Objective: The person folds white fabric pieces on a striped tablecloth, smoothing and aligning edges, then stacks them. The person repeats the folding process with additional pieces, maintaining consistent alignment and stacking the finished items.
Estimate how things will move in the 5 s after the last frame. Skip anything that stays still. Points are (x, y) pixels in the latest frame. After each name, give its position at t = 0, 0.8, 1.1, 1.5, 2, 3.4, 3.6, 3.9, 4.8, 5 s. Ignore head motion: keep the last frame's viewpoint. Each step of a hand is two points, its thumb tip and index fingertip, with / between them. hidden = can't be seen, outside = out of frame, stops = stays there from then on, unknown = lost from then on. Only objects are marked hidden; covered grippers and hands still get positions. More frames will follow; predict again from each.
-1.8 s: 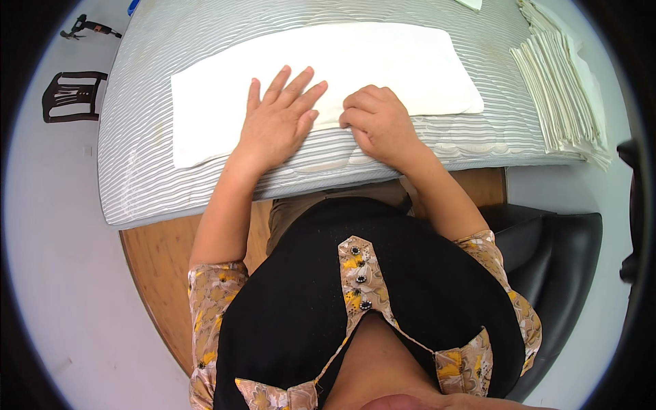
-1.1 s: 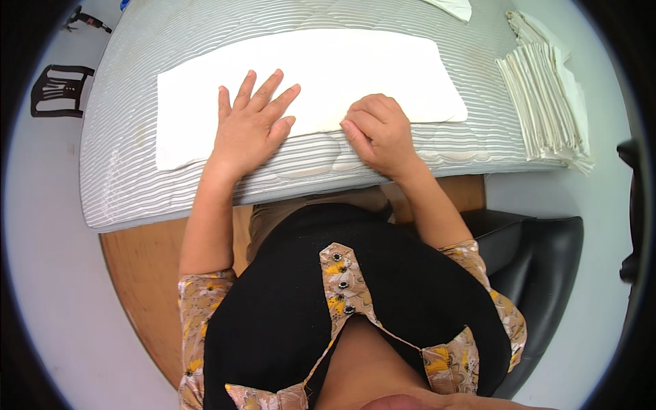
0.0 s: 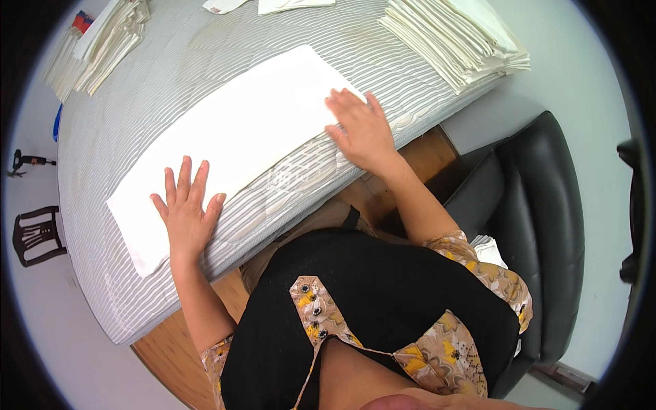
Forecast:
white folded cloth: (231, 141) (238, 128) (240, 126) (247, 116) (245, 117) (210, 158) stops
left hand: (224, 195)/(203, 167) (284, 177)/(286, 136) (283, 178)/(287, 142) (338, 129)/(338, 110) (335, 143)/(342, 115) (129, 248)/(121, 238) (146, 253)/(137, 246) (150, 245)/(141, 238) (157, 200)/(144, 187) (160, 199)/(143, 185)
right hand: (330, 126)/(332, 96) (360, 97)/(357, 88) (360, 98)/(358, 95) (360, 110)/(349, 103) (360, 106)/(356, 111) (333, 122)/(329, 94) (277, 129)/(263, 99) (191, 198)/(173, 173) (192, 179)/(174, 155) (202, 168)/(190, 139)

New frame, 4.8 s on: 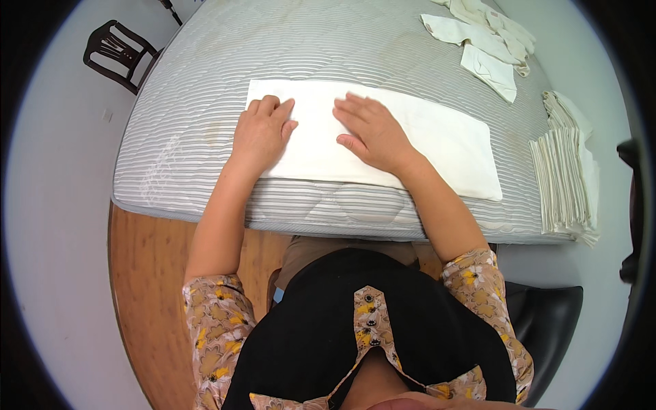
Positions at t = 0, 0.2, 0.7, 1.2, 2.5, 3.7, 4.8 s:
white folded cloth: (369, 135) (369, 135) (369, 135) (369, 135) (388, 143) (442, 148) (434, 153)
left hand: (291, 125)/(288, 102) (292, 126)/(284, 100) (288, 125)/(271, 97) (282, 122)/(265, 96) (228, 130)/(226, 125) (400, 79)/(394, 75) (393, 95)/(391, 92)
right hand: (340, 138)/(340, 105) (354, 137)/(359, 105) (386, 125)/(390, 106) (393, 120)/(406, 96) (379, 217)/(392, 180) (496, 133)/(475, 122) (488, 156)/(492, 128)

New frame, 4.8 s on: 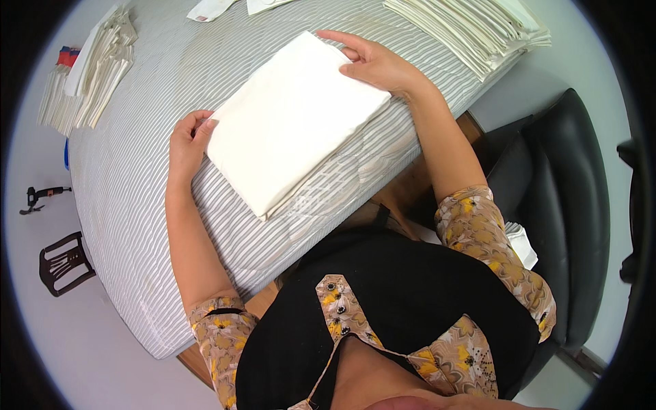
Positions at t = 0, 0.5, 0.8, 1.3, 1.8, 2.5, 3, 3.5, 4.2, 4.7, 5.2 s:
left hand: (213, 120)/(212, 116) (211, 122)/(210, 113) (214, 129)/(207, 113) (229, 131)/(234, 124) (257, 137)/(245, 120) (265, 136)/(253, 111) (272, 136)/(255, 113) (265, 143)/(247, 118) (308, 186)/(292, 143) (239, 141)/(215, 117) (220, 115)/(206, 115)
right hand: (341, 72)/(320, 41) (343, 77)/(327, 63) (345, 77)/(334, 61) (272, 197)/(249, 201) (269, 202)/(262, 203) (270, 175)/(257, 178) (277, 183)/(264, 186) (273, 204)/(271, 200) (320, 131)/(321, 94) (327, 124)/(343, 82) (290, 206)/(262, 166)

